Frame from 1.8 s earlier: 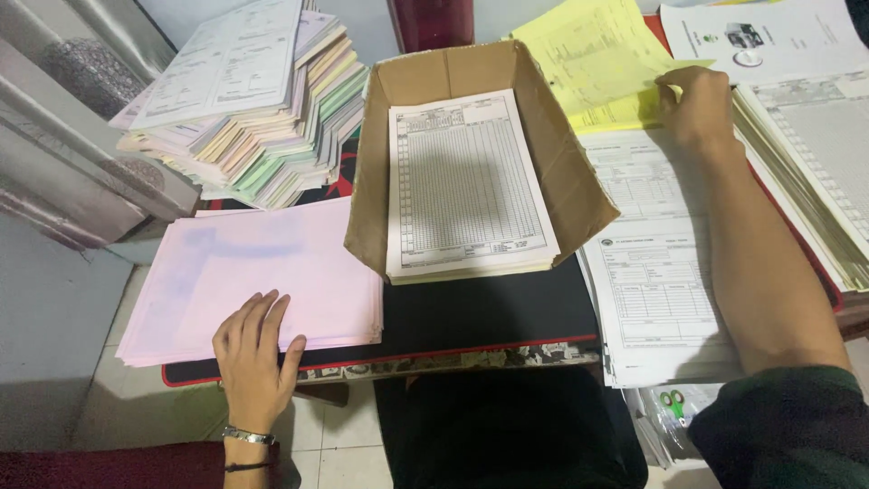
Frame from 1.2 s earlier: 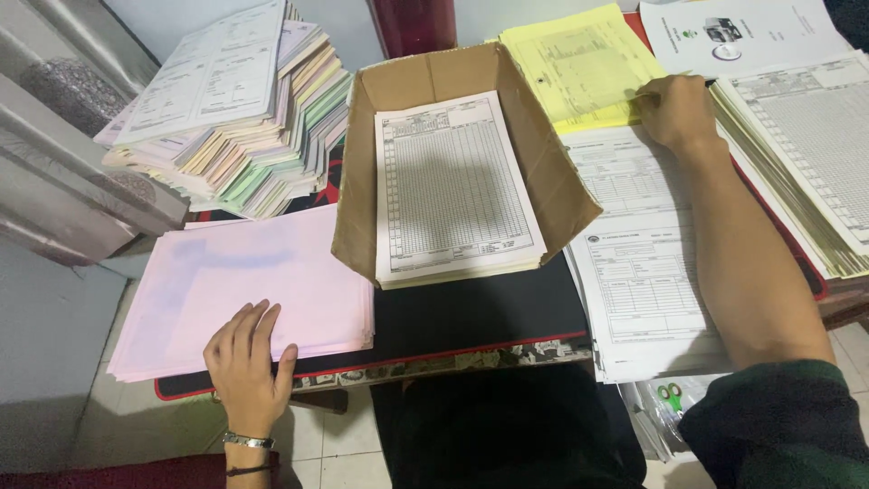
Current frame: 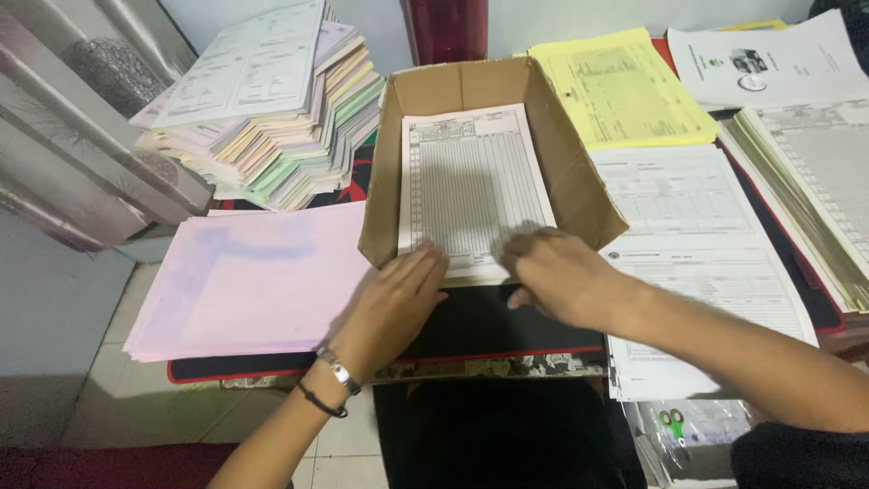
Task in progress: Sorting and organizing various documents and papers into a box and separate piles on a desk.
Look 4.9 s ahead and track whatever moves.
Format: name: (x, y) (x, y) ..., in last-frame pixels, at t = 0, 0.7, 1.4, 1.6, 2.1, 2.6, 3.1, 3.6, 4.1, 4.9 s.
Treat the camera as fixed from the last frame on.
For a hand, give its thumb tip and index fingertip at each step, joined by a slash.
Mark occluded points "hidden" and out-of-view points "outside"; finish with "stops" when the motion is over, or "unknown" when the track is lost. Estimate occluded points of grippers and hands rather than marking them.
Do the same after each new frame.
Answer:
white grid form sheet: (471, 183) (468, 185) (469, 180) (473, 184) (657, 171) (764, 172) (674, 242) stops
left hand: (445, 288)/(448, 263) (425, 270)/(423, 283) (429, 256)/(438, 249) (434, 260)/(443, 253) (469, 297)/(467, 283) (483, 277)/(473, 257) (481, 276)/(476, 260) (446, 274)/(468, 258) (461, 276)/(466, 265) (448, 271)/(464, 255)
right hand: (507, 305)/(513, 271) (512, 280)/(523, 273) (518, 262)/(517, 243) (515, 253)/(505, 228) (765, 247)/(743, 225) (848, 287)/(848, 269) (771, 331)/(754, 305) (745, 384)/(730, 325) (716, 336)/(718, 287) (693, 289)/(724, 228)

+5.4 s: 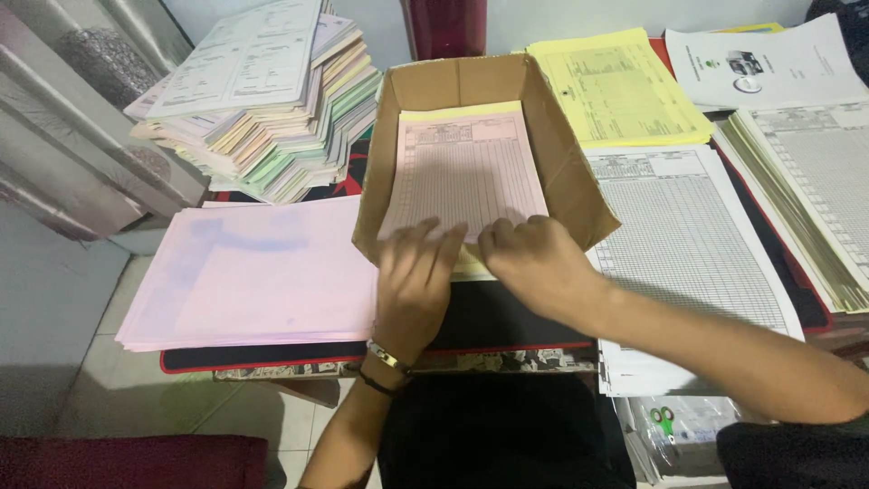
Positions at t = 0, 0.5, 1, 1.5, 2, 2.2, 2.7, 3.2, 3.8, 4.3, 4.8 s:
pink grid form sheet: (462, 179) (454, 203) (314, 198) (220, 284) (244, 281) (250, 284) (258, 275) stops
yellow form sheet: (468, 261) (468, 261) (468, 261) (468, 261) (469, 187) (469, 186) (467, 186) (466, 176) (467, 172) hidden hidden
left hand: (446, 246)/(466, 223) (385, 193)/(405, 148) (303, 238)/(327, 233) (213, 336)/(230, 312) (259, 336)/(271, 313) (262, 333)/(274, 308) (270, 327)/(282, 304) (286, 335)/(279, 302) (383, 331)/(375, 299) (503, 253)/(494, 231) (504, 250)/(496, 233)
right hand: (513, 252)/(499, 252) (550, 271)/(529, 245) (508, 242)/(503, 216) (506, 280)/(522, 262) (514, 269)/(529, 262) (513, 268)/(530, 263) (513, 257)/(527, 264) (513, 253)/(512, 242) (540, 207)/(534, 204) unknown

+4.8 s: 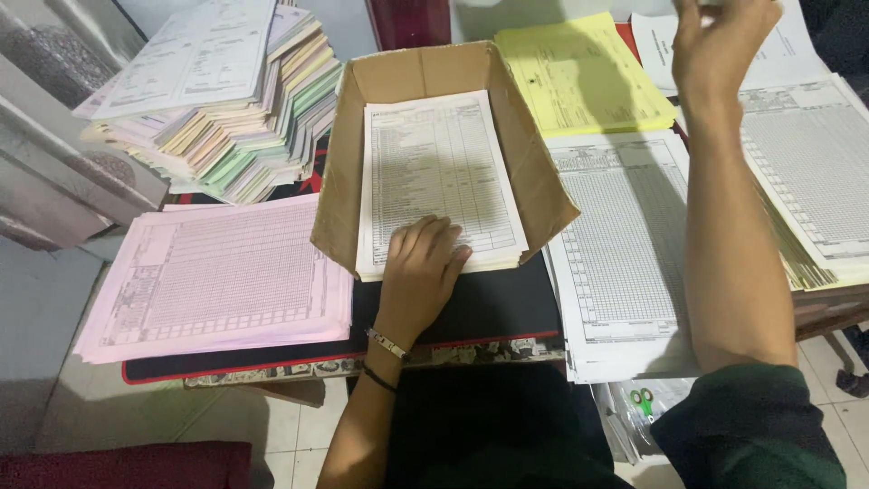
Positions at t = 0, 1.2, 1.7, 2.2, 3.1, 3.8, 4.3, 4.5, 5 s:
left hand: (466, 250)/(458, 232) (465, 252)/(456, 233) (463, 251)/(456, 232) (464, 251)/(457, 232) (467, 250)/(459, 231) (618, 401)/(594, 313) (623, 387)/(606, 325) (618, 376)/(604, 339) (629, 406)/(603, 334)
right hand: outside (640, 109)/(620, 109) (656, 120)/(626, 98) (651, 120)/(630, 104) (659, 121)/(642, 92) (678, 152)/(681, 138) (647, 165)/(651, 134) (648, 170)/(650, 135) (658, 174)/(669, 138)

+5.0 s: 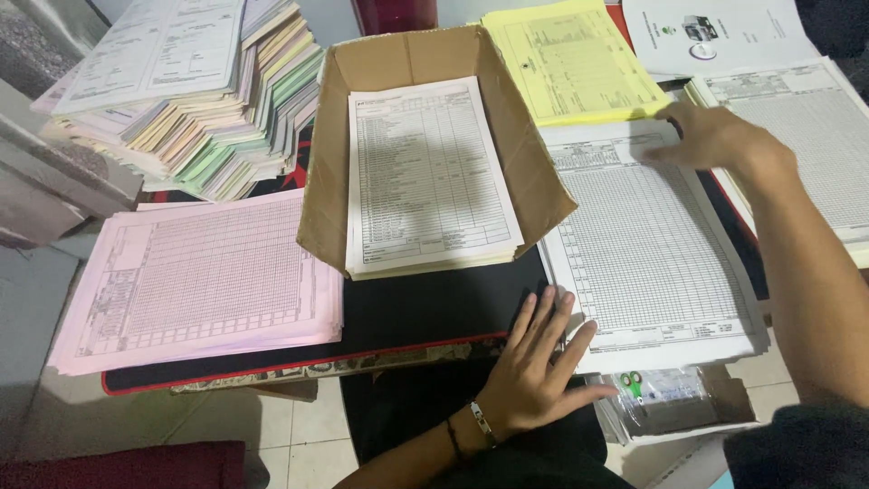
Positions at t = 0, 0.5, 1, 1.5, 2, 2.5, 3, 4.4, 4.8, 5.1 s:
white checklist sheet: (429, 170) (429, 170) (419, 174) (412, 186) (415, 185) (411, 184) (411, 178) (667, 193) (651, 193) (639, 193)
left hand: (620, 394)/(593, 324) (516, 322)/(506, 284) (380, 278)/(396, 251) (376, 259)/(385, 260) (378, 256)/(390, 254) (374, 256)/(384, 256) (377, 257)/(387, 253) (394, 299)/(409, 288) (388, 315)/(412, 295) (387, 283)/(405, 285)
right hand: (647, 159)/(658, 122) (678, 235)/(689, 185) (529, 268)/(508, 265) (469, 277)/(508, 294) (477, 286)/(509, 281) (489, 258)/(510, 282) (468, 255)/(481, 261) (810, 226)/(807, 198) unknown

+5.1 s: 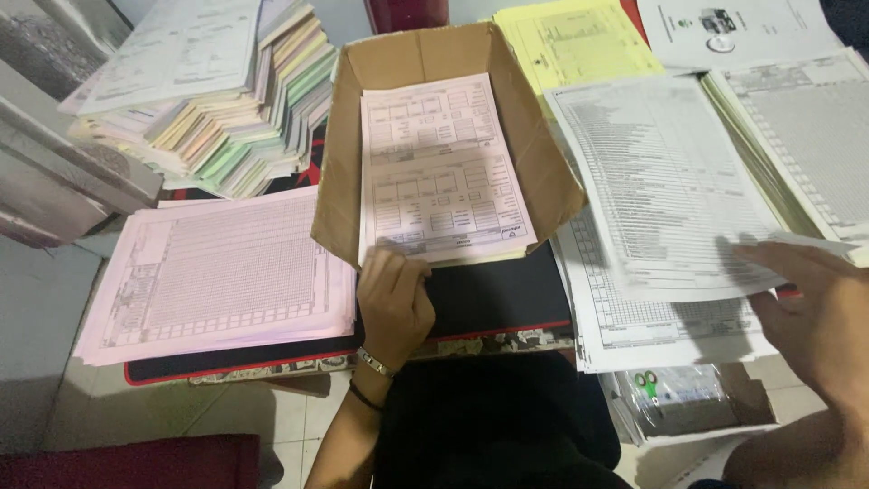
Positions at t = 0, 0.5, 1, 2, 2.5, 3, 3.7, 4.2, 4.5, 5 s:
white checklist sheet: (663, 187) (652, 219) (649, 223) (646, 232) stops
pink form sheet with boxes: (441, 168) (441, 168) (441, 168) (434, 174) (426, 176) (423, 170) (390, 169) (261, 176) (250, 260) (226, 263)
yellow form sheet: hidden hidden hidden hidden (410, 171) (410, 171) (410, 171) (410, 171) (410, 171) (404, 194)
left hand: (408, 277)/(425, 279) (423, 286)/(412, 305) (425, 272)/(422, 275) (420, 268)/(432, 248) (419, 261)/(428, 247) (420, 246)/(432, 235) (342, 185)/(311, 104) (266, 214)/(284, 203) (190, 280)/(209, 250) (164, 316)/(188, 280)
right hand: (761, 292)/(739, 246) (723, 298)/(714, 285) (721, 302)/(709, 294) (607, 276)/(596, 238) (516, 266)/(505, 239) (464, 252)/(460, 235) (503, 250)/(481, 228) (474, 236)/(472, 204) (466, 281)/(467, 247) (483, 265)/(490, 266)

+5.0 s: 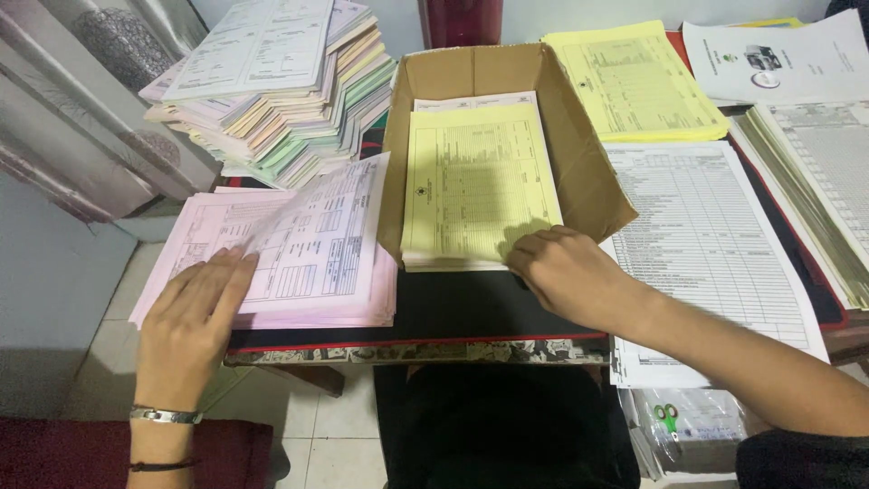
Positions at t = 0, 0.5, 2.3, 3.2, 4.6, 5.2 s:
pink form sheet with boxes: (285, 242) (259, 259) (272, 251) stops
yellow form sheet: (479, 181) (469, 181) hidden (628, 78) stops
left hand: (223, 286)/(248, 255) (239, 306)/(251, 276) (308, 317)/(291, 270) (490, 256)/(481, 236) (629, 373)/(596, 357) (575, 337)/(561, 323)

